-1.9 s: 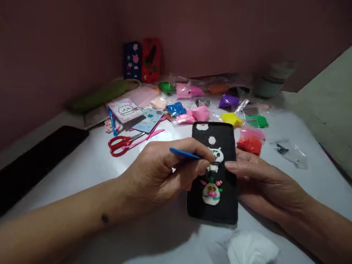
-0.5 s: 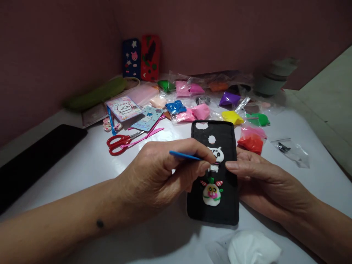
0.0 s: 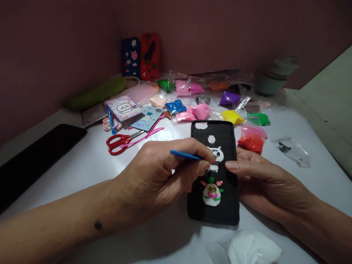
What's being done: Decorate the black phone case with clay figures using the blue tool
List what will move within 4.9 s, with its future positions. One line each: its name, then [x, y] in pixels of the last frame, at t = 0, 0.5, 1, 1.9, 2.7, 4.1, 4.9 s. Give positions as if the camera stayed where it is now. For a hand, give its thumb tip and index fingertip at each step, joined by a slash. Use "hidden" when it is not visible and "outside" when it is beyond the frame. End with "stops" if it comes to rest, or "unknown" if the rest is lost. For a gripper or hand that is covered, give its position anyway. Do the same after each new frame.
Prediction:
left hand: [208, 165]/[215, 171] [209, 167]/[216, 171] [209, 167]/[216, 173] [208, 165]/[213, 171] [212, 165]/[216, 169] [215, 167]/[219, 174] [211, 169]/[215, 174]

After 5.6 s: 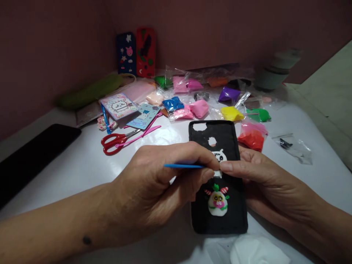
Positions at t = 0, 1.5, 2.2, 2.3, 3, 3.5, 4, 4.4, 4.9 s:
black phone case with clay figures: [217, 177] [217, 178] [216, 180] [215, 181] [208, 184] stops
blue sculpting tool: [189, 166] [188, 165] [183, 173] [185, 172] [188, 164] stops
right hand: [220, 165]/[215, 156] [221, 168]/[215, 157] [232, 162]/[223, 152] [231, 164]/[224, 153] [228, 177]/[218, 154] [227, 177]/[219, 150] [227, 179]/[221, 152] [226, 178]/[225, 151] [230, 181]/[220, 151]

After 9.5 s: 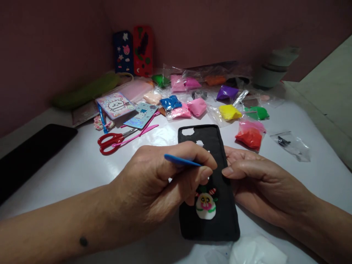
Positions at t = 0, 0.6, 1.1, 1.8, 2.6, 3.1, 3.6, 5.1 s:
black phone case with clay figures: [207, 183] [206, 184] [207, 184] [206, 184] [220, 179] stops
right hand: [226, 176]/[220, 150] [227, 179]/[217, 148] [226, 177]/[217, 149] [224, 176]/[216, 148] [224, 170]/[211, 151] [221, 169]/[215, 152] [220, 167]/[213, 152] [220, 167]/[210, 148]

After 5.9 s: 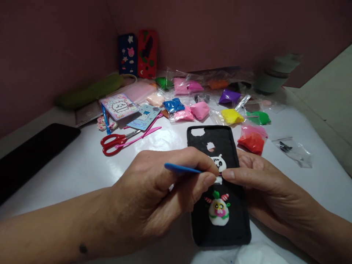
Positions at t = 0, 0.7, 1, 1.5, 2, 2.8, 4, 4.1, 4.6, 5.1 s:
black phone case with clay figures: [218, 185] [218, 185] [218, 185] [217, 185] [215, 186] [210, 189] [200, 196] [200, 196] [200, 196] [205, 137]
blue sculpting tool: [187, 169] [185, 167] [187, 169] [170, 141] [164, 148] [167, 151] [164, 151] [161, 154] [163, 152] [163, 157]
bag of white clay: [261, 256] [261, 256] [261, 256] [261, 256] [261, 256] [261, 256] [261, 256] [261, 256] outside [274, 205]
left hand: [210, 180]/[216, 184] [213, 175]/[217, 180] [214, 178]/[218, 182] [188, 145]/[189, 173] [178, 144]/[175, 143] [179, 152]/[166, 161] [168, 145]/[173, 135] [169, 141]/[172, 135] [172, 137]/[173, 137] [173, 138]/[176, 126]
right hand: [222, 174]/[214, 155] [223, 173]/[217, 158] [221, 173]/[213, 157] [227, 178]/[205, 148] [230, 179]/[209, 149] [220, 168]/[203, 147] outside/[343, 109] outside outside [293, 204]/[277, 188]

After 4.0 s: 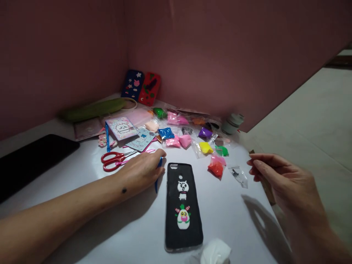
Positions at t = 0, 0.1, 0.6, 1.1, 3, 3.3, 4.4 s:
black phone case with clay figures: [183, 205] [183, 205] [183, 205] [189, 165] [176, 207] stops
blue sculpting tool: [158, 172] [157, 174] [160, 173] [160, 177] hidden hidden [146, 170]
bag of white clay: [213, 253] [213, 253] outside [223, 208] [233, 200] stops
clear bag of black clay: [238, 176] [238, 176] [238, 176] [238, 176] [242, 172] [242, 175] [211, 225]
left hand: [162, 167]/[165, 159] [163, 164]/[165, 159] [167, 161]/[166, 161] [168, 162]/[170, 153] [159, 162]/[171, 159] [158, 158]/[170, 154] [201, 217]/[193, 235]
right hand: [252, 159]/[251, 157] [258, 159]/[257, 159] outside/[210, 255] [235, 211]/[227, 200] [238, 169]/[241, 166] [247, 172]/[249, 163] [210, 212]/[206, 222]

